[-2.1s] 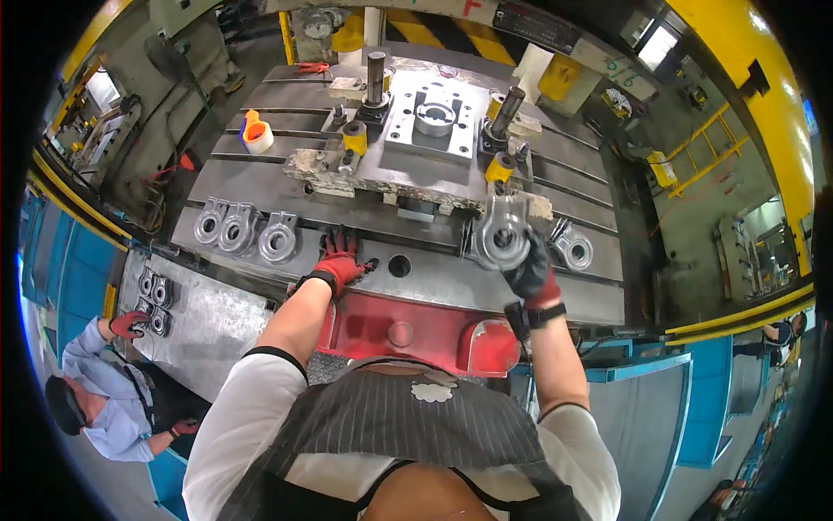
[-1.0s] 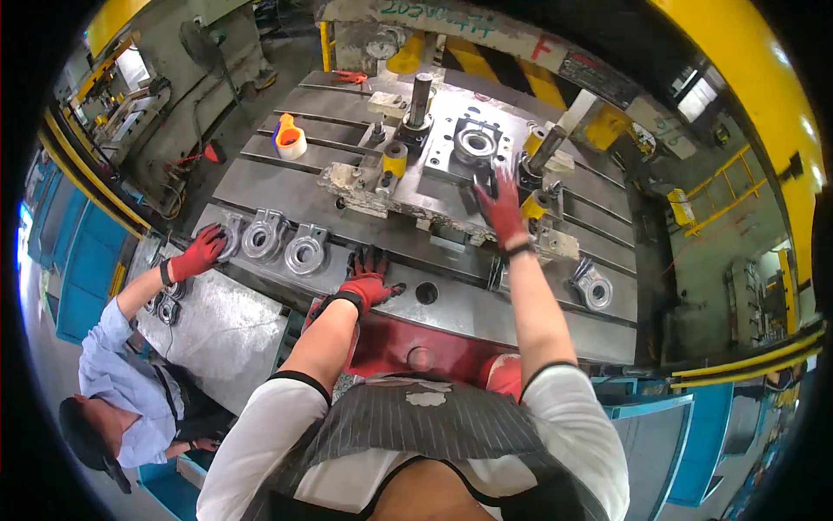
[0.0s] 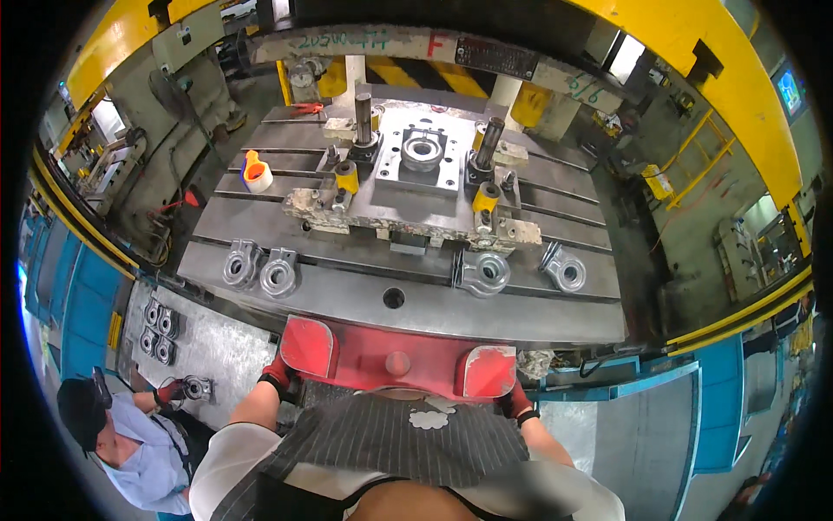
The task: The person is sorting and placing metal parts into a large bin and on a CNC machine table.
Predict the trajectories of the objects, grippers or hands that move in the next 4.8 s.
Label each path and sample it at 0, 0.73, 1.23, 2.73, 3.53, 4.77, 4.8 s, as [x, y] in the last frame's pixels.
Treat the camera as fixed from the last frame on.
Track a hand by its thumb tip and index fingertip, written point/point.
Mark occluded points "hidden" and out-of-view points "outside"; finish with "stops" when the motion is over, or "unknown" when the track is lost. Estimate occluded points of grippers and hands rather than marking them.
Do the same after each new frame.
round metal bracket: [422, 150] [422, 150] [422, 150] [281, 264] [272, 266] stops
round metal bracket: [485, 272] [485, 272] [485, 272] [485, 272] [485, 272] [415, 143] [415, 143]
left hand: [299, 360]/[300, 349] [295, 363]/[295, 356] [326, 227]/[334, 202] [292, 285]/[274, 245] [368, 299]/[357, 258] unknown
right hand: [501, 377]/[495, 372] [500, 378]/[498, 369] [495, 355]/[508, 337] [490, 355]/[506, 335] [486, 300]/[498, 273] [409, 168]/[419, 146] [412, 168]/[420, 148]

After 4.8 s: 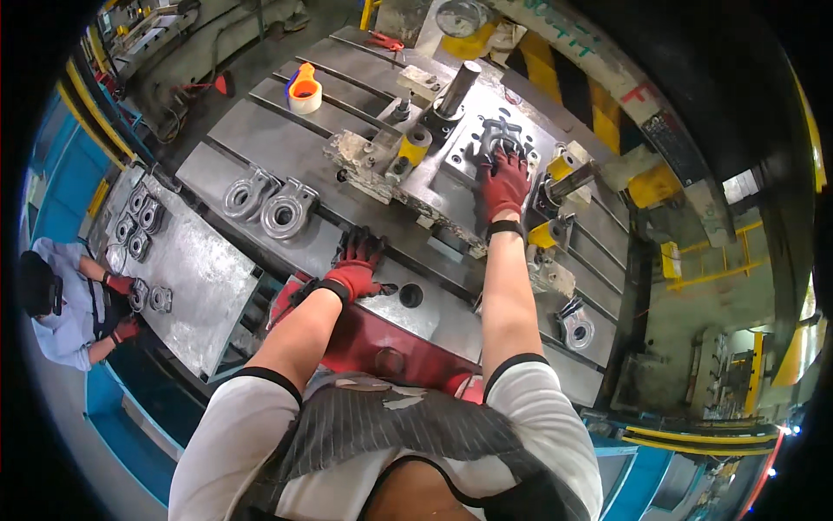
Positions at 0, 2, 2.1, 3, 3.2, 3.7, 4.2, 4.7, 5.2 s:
round metal bracket: [500, 142] [513, 157] [513, 157] [513, 157] [513, 157] [504, 150] [510, 144] [515, 153] [510, 157]
right hand: [483, 165]/[500, 147] [464, 403]/[467, 394] [463, 402]/[467, 392] [517, 395]/[519, 385] [485, 376]/[491, 369] [479, 378]/[483, 378] stops

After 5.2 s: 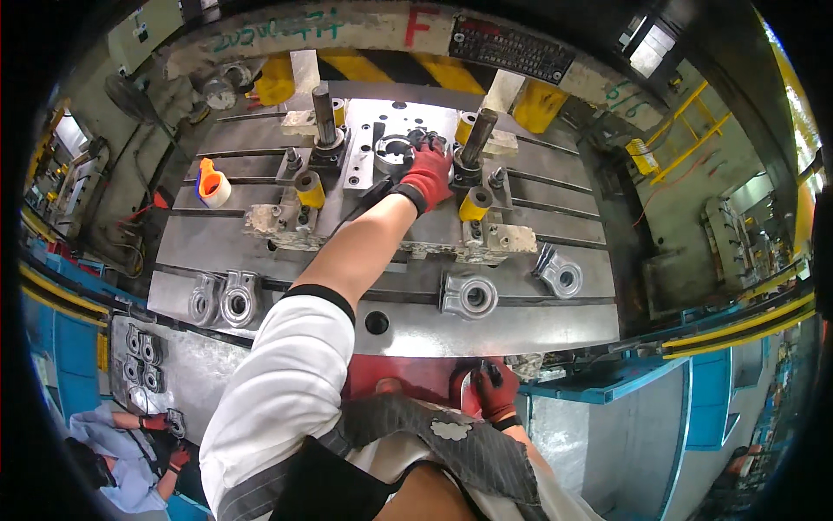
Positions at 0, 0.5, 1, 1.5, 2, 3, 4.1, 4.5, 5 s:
round metal bracket: [409, 148] [406, 148] [381, 190] [301, 303] [271, 293] [263, 302] stops
round metal bracket: [471, 296] [471, 296] [471, 296] [471, 296] [471, 296] [458, 292] [401, 142] [392, 143] [396, 146]
left hand: [448, 195]/[446, 152] [445, 190]/[436, 156] [346, 167]/[384, 157] [312, 317]/[299, 288] [277, 320]/[268, 291] [361, 328]/[340, 283] [370, 333]/[347, 289] unknown
right hand: [478, 370]/[486, 363] [477, 369]/[486, 363] [481, 367]/[488, 358] [486, 360]/[489, 350] [484, 359]/[491, 348] [465, 309]/[469, 286] [388, 172]/[397, 141] [384, 174]/[394, 141] [488, 337]/[491, 318]

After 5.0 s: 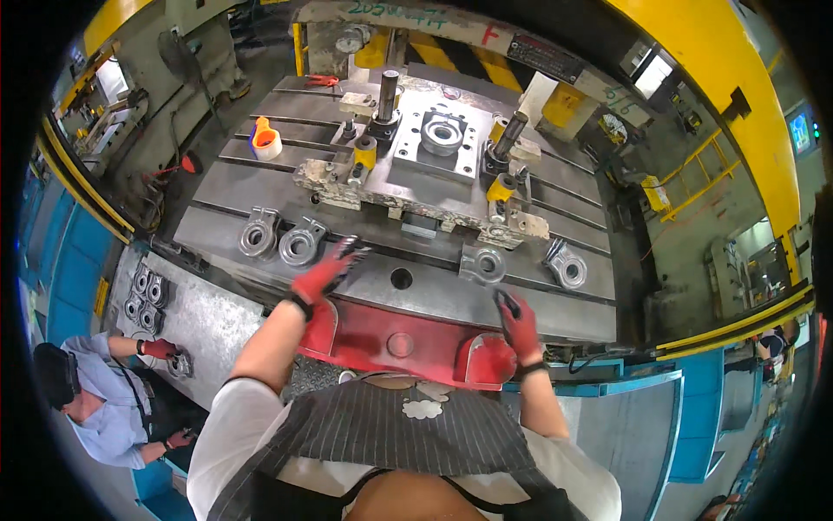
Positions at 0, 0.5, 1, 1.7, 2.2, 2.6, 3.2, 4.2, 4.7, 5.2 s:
round metal bracket: [442, 132] [442, 132] [442, 132] [442, 132] [442, 132] [445, 132] [396, 168] [286, 221] [281, 227] [281, 227]
round metal bracket: [484, 264] [484, 264] [484, 264] [484, 264] [484, 264] [484, 264] [484, 264] [484, 264] [482, 262] [456, 196]
left hand: [353, 266]/[348, 243] [284, 323]/[291, 322] [284, 331]/[291, 330] [274, 290]/[280, 292] [431, 155]/[408, 132] [458, 150]/[437, 113] [377, 145]/[405, 145] [298, 244]/[287, 209] [370, 287]/[364, 242] unknown
right hand: [500, 307]/[505, 291] [497, 367]/[492, 355] [490, 373]/[486, 357] [524, 352]/[529, 341] [480, 342]/[497, 321] [478, 345]/[498, 321] [482, 343]/[500, 323] [481, 340]/[499, 320] [482, 290]/[493, 266] [482, 191]/[466, 185]

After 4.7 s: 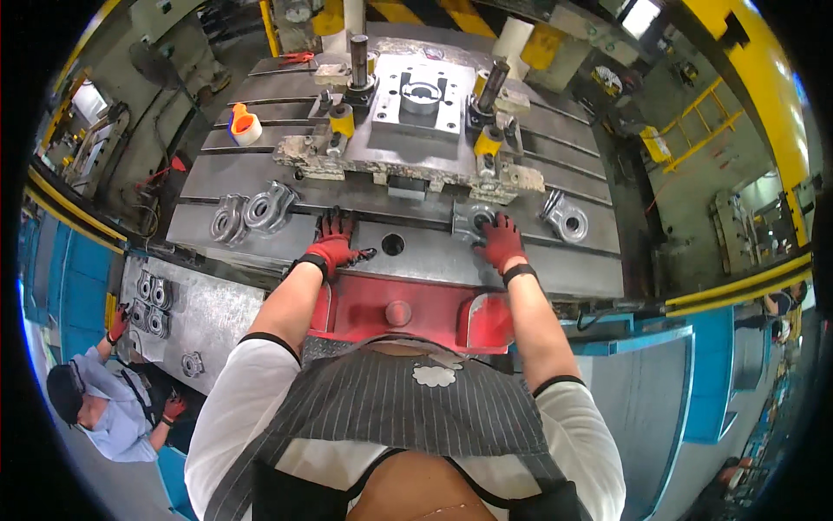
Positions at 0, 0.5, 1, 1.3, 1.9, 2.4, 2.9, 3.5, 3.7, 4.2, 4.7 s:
round metal bracket: [475, 221] [438, 154] [416, 87] [414, 83] [422, 91] [422, 91] [422, 91] [422, 91] [422, 91] [425, 92] [427, 80]
right hand: [478, 250]/[487, 224] [466, 148]/[450, 143] [400, 109]/[421, 87] [398, 105]/[421, 80] [556, 290]/[548, 285] [498, 328]/[495, 321] [494, 330]/[497, 319] [520, 321]/[531, 304] [500, 307]/[515, 285] [491, 308]/[506, 287] [489, 309]/[506, 289]

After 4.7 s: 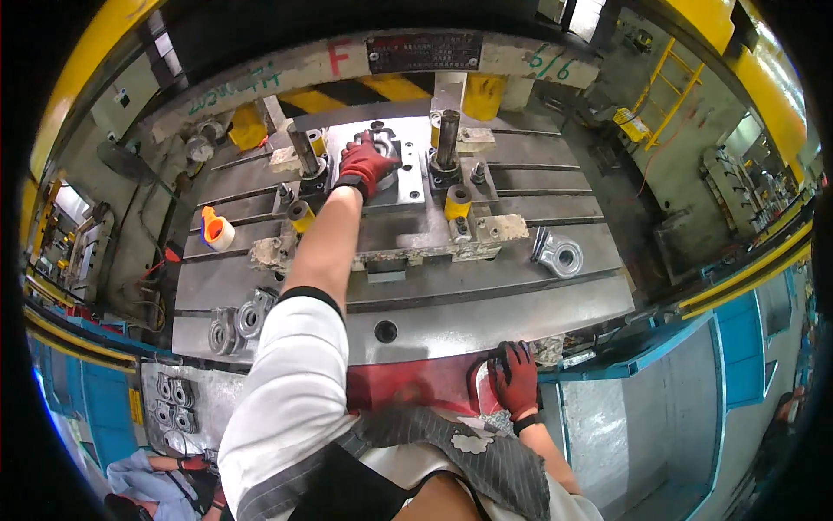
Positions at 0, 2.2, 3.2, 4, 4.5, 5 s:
round metal bracket: [376, 148] [288, 334] stops
round metal bracket: [560, 254] [552, 244] [369, 157] [363, 159] [372, 153] [370, 161]
left hand: [396, 163]/[360, 132] [376, 338]/[353, 299] [387, 340]/[361, 304] stops
right hand: [495, 370]/[508, 345] [552, 260]/[565, 245] [361, 190]/[374, 156] [378, 188]/[377, 162] [377, 173]/[389, 147] [368, 178]/[385, 142]

